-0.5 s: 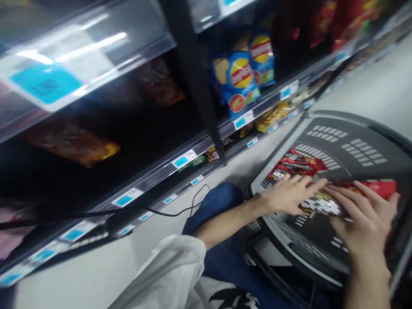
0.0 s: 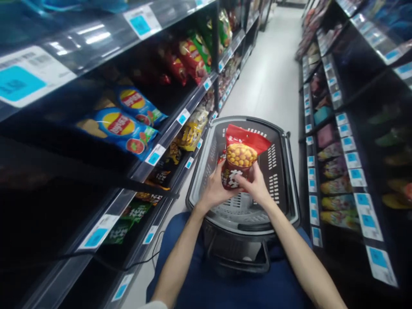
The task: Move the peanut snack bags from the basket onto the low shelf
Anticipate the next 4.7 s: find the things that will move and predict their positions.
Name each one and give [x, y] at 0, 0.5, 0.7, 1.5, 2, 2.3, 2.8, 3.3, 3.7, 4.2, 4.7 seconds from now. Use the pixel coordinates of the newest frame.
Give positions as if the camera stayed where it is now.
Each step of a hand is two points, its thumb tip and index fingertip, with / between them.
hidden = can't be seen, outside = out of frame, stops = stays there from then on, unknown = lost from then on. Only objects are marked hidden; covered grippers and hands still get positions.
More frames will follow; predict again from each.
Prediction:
right hand: [237, 174]/[242, 156] [247, 165]/[252, 150] [250, 164]/[253, 148] [261, 158]/[250, 151] [259, 157]/[245, 154] [260, 157]/[244, 154] [259, 157]/[245, 153] [261, 157]/[244, 153] [258, 160]/[245, 158] [258, 165]/[251, 164] [252, 175]/[253, 165]

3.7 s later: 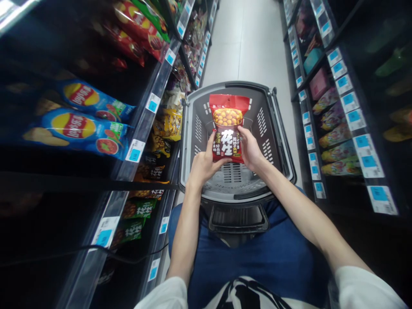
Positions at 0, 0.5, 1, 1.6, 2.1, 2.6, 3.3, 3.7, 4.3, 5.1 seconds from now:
red peanut snack bag: [229, 128] [227, 125] [227, 126] [226, 126] [225, 126] [225, 126] [226, 127] [226, 127] [227, 122] [218, 121]
left hand: [228, 159]/[212, 132] [228, 158]/[211, 132] [228, 158]/[211, 133] [227, 158]/[211, 134] [227, 157]/[210, 134] [228, 158]/[211, 133] [229, 158]/[211, 134] [229, 158]/[211, 135] [232, 159]/[213, 131] [234, 161]/[208, 125]
right hand: [237, 126]/[225, 128] [238, 131]/[233, 132] [237, 144]/[236, 134] [236, 148]/[236, 134] [234, 138]/[233, 131] [233, 131]/[232, 129] [233, 130]/[233, 130] [234, 130]/[233, 130] [236, 125]/[228, 126] [223, 142]/[227, 131]

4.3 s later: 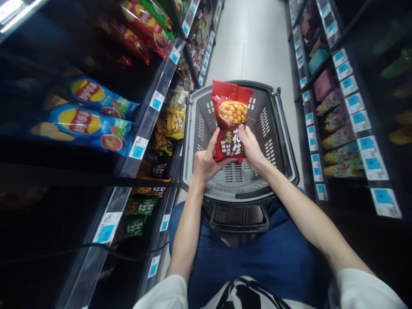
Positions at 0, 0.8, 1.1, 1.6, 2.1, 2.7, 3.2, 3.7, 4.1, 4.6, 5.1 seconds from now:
red peanut snack bag: [231, 121] [222, 119] [216, 130] [236, 133] [239, 137] [234, 125] stops
left hand: [234, 158]/[216, 130] [237, 159]/[212, 123] [221, 153]/[203, 121] [224, 152]/[224, 135] [233, 161]/[224, 138] [227, 151]/[212, 124] [225, 149]/[216, 122] [228, 148]/[222, 124] [227, 148]/[220, 125] stops
right hand: [240, 123]/[232, 124] [226, 140]/[231, 129] [226, 144]/[232, 129] [226, 147]/[230, 132] [230, 138]/[236, 128] [222, 116]/[231, 101] [231, 109]/[234, 106] stops

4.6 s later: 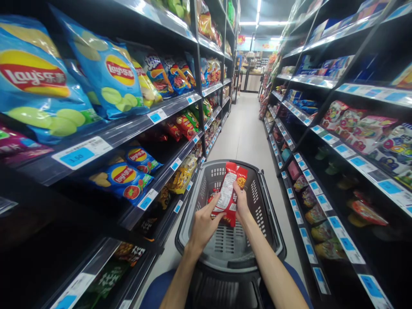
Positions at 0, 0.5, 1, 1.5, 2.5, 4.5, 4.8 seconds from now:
red peanut snack bag: [230, 193] [230, 192] [231, 192] [200, 209] outside outside outside
left hand: [222, 213]/[221, 192] [223, 212]/[219, 192] [219, 212]/[227, 194] [221, 212]/[218, 190] outside outside [102, 296]/[93, 280]

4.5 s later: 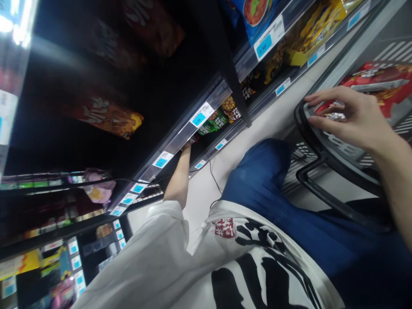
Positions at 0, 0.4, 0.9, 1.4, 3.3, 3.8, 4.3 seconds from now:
red peanut snack bag: [192, 140] [193, 140] [195, 139] [200, 138] hidden hidden hidden
red peanut snack bag: [380, 83] [380, 83] [380, 83] [380, 83] hidden outside outside
left hand: [191, 132]/[188, 131] [216, 130]/[211, 117] [219, 123]/[216, 107] [248, 141]/[251, 137] [336, 180]/[359, 154] [384, 179]/outside [408, 138]/[401, 113]
right hand: [307, 123]/[307, 106] [307, 122]/[307, 107] [310, 120]/[308, 107] [316, 117]/[312, 108] unknown

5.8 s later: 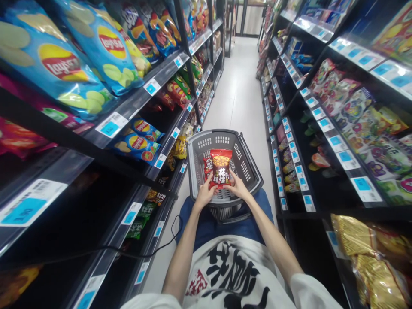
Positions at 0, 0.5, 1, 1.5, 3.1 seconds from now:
red peanut snack bag: [221, 167] [221, 167] [220, 169] [220, 169] [214, 181]
right hand: [223, 187]/[229, 169] [224, 187]/[229, 169] [224, 187]/[228, 171] [224, 187]/[227, 172] [222, 191]/[222, 184]

